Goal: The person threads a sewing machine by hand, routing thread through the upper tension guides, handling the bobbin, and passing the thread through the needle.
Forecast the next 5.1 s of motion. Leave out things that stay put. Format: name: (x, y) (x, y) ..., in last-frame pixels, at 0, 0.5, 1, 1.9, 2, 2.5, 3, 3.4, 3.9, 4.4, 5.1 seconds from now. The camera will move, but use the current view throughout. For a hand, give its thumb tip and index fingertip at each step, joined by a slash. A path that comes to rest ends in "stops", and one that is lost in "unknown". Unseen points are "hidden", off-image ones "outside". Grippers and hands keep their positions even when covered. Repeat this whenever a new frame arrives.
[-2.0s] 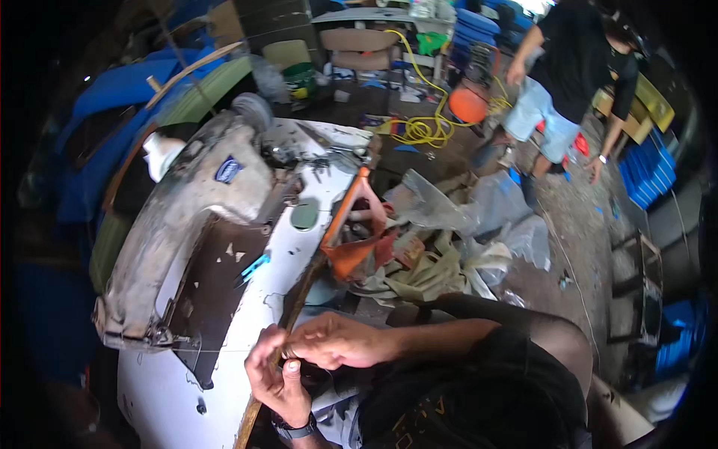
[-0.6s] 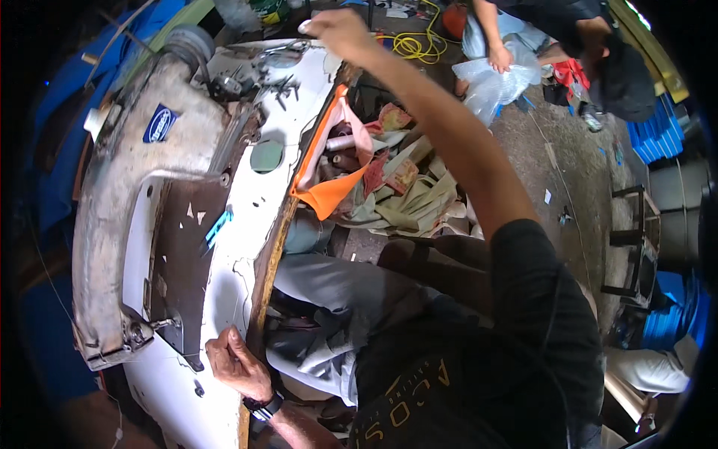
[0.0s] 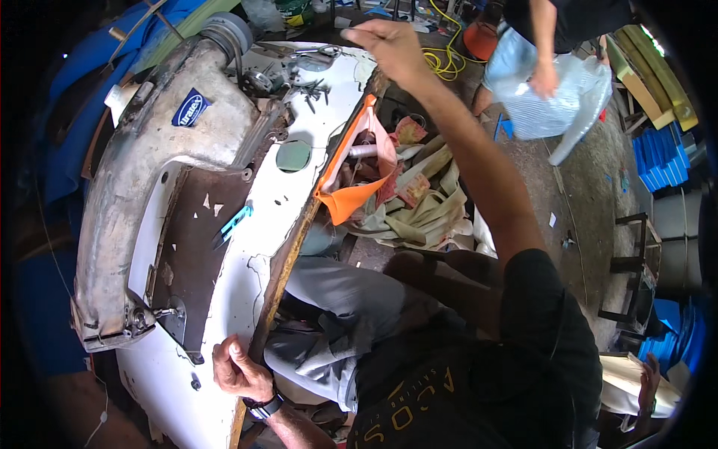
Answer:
silver metal bobbin: (346, 34) hidden hidden (443, 78) (379, 60) (276, 64) (268, 66) (274, 70) (273, 69) hidden hidden
tan sewing thread: (256, 269) (313, 290) (352, 302) (291, 304) (282, 314) (290, 292) (298, 273) (284, 302) (274, 240) (270, 256) (172, 347)
left hand: (230, 342)/(232, 337) (222, 347)/(220, 340) (253, 332)/(250, 334) (264, 331)/(262, 333) (264, 333)/(262, 337) (258, 329)/(254, 327) (259, 332)/(252, 332) (261, 334)/(258, 333) (266, 322)/(261, 326) (266, 327)/(263, 332) (232, 348)/(231, 346)
right hand: (349, 36)/(350, 36) (415, 70)/(412, 69) (448, 247)/(451, 245) (448, 83)/(444, 84) (384, 64)/(383, 62) (277, 65)/(280, 65) (266, 67)/(269, 64) (271, 72)/(273, 71) (273, 66)/(278, 65) (247, 74)/(281, 65) (289, 69)/(294, 73)

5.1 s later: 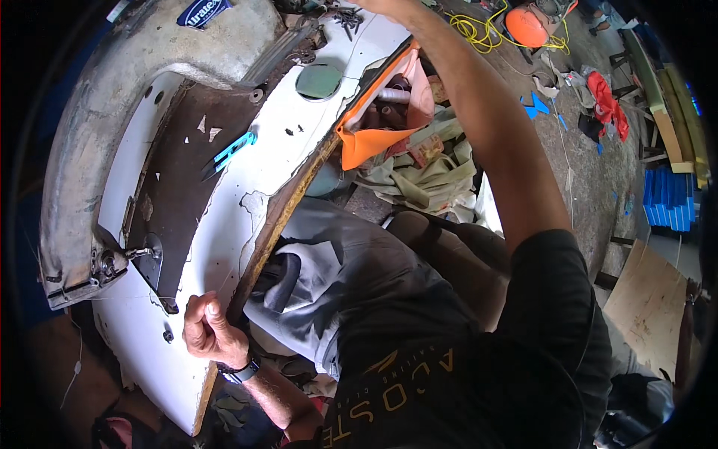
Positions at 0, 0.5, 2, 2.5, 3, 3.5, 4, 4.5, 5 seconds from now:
tan sewing thread: (140, 297) hidden (228, 214) (224, 213) (242, 208) (235, 194) (235, 210) (251, 209) (249, 210)
left hand: (209, 300)/(207, 297) (213, 292)/(217, 294) (206, 318)/(201, 321) (204, 318)/(202, 320) (205, 319)/(203, 321) (205, 316)/(203, 318) (204, 315)/(203, 316) (206, 318)/(202, 320) (206, 320)/(204, 323)
right hand: outside/(327, 0) outside (326, 0)/(330, 6) outside outside/(350, 7) outside outside (349, 1)/(352, 9) (349, 2)/(352, 9)

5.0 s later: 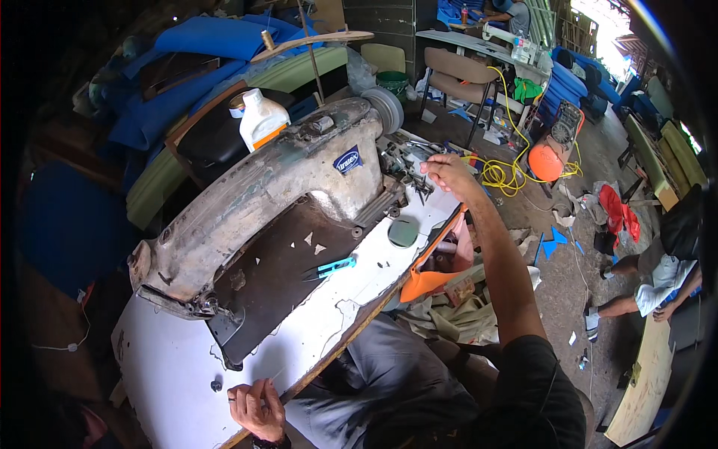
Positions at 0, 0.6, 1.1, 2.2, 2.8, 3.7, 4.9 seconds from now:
tan sewing thread: (337, 312) (353, 306) (338, 305) (345, 309) (340, 297) (340, 304) (401, 345)
left hand: (266, 384)/(264, 385) (274, 375)/(267, 377) (267, 380)/(264, 380) (272, 379)/(265, 379) (266, 379)/(264, 380) (264, 377)/(262, 378) (380, 409)/(377, 407)
right hand: (424, 166)/(426, 172) (441, 157)/(442, 162) (431, 165)/(434, 171) (429, 165)/(433, 171) stops

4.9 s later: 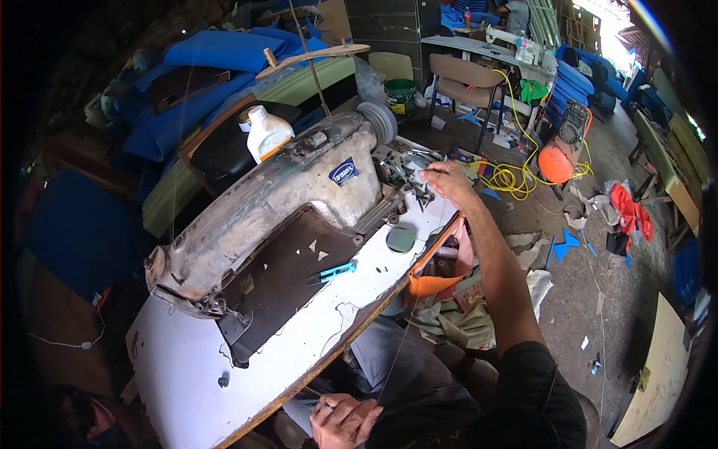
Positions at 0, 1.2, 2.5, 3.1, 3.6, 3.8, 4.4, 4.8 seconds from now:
tan sewing thread: (398, 348) (397, 346) (394, 348) (394, 348) (389, 336) (372, 313) (351, 312) (346, 324)
left hand: (377, 410)/(374, 407) (374, 408)/(371, 404) (372, 407)/(369, 403) (372, 407)/(371, 403) (364, 403)/(360, 398) (333, 391)/(328, 389) (309, 383)/(308, 385) (312, 384)/(310, 385)
right hand: (420, 174)/(424, 179) (420, 173)/(424, 180) (422, 172)/(426, 179) (421, 174)/(425, 182) (417, 165)/(418, 172) (403, 155)/(406, 169) (402, 153)/(407, 162) (396, 154)/(405, 162)

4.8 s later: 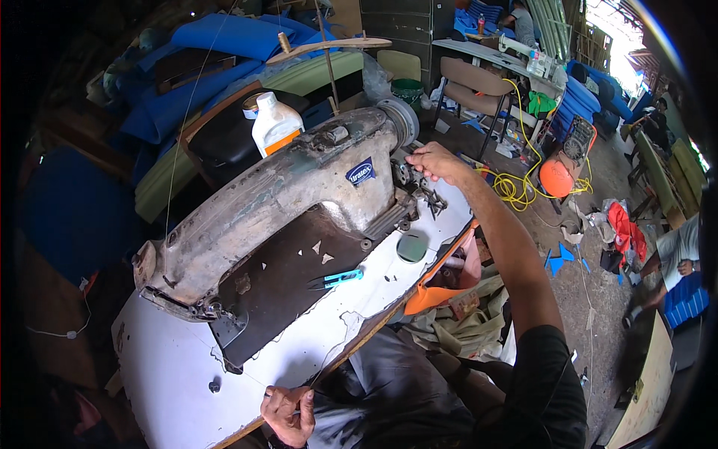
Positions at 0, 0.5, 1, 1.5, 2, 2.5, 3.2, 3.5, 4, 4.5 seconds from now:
small dark bobbin: (214, 386) (214, 386) (214, 386) (214, 386) (214, 386) (254, 388) (328, 383) (339, 386) (358, 401) hidden
tan sewing thread: (348, 331) (344, 353) (245, 374) (251, 357) (258, 336) (268, 310) (277, 317) (278, 318) (277, 313) (287, 334)
left hand: (310, 393)/(308, 393) (310, 392)/(308, 393) (311, 392)/(309, 394) (297, 390)/(296, 390) outside/(271, 445) (251, 387)/(247, 375) (331, 386)/(326, 369) (336, 390)/(332, 373) (358, 406)/(353, 397) outside/(334, 446)
right hand: (408, 156)/(416, 165) (422, 133)/(428, 137) (488, 90)/(487, 100) (582, 46)/(574, 45) (599, 208)/(571, 174) (341, 369)/(332, 360) (351, 377)/(347, 374) (359, 365)/(356, 363) (353, 375)/(352, 375) outside/(524, 441)

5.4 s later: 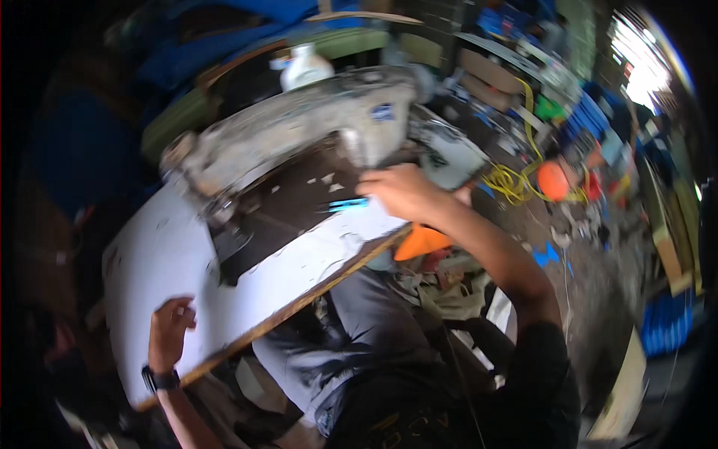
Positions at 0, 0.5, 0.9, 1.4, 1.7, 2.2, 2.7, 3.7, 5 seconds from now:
silver metal bobbin: hidden hidden hidden hidden hidden hidden hidden (284, 300) (346, 290)
tan sewing thread: (262, 225) (252, 226) (256, 216) (253, 221) (253, 225) (256, 222) (284, 226) (235, 244) (288, 226)
left hand: (190, 310)/(191, 306) (173, 303)/(170, 294) (176, 310)/(170, 299) (194, 324)/(189, 314) (193, 323)/(188, 313) (196, 324)/(193, 315) (239, 330)/(240, 310) (285, 308)/(276, 296) (342, 303)/(341, 284)
right hand: (380, 196)/(366, 191) (352, 194)/(353, 192) (356, 192)/(356, 189) (355, 193)/(353, 185) (352, 196)/(351, 191) (354, 196)/(356, 193) (314, 294)/(313, 279) outside (352, 287)/(353, 287)

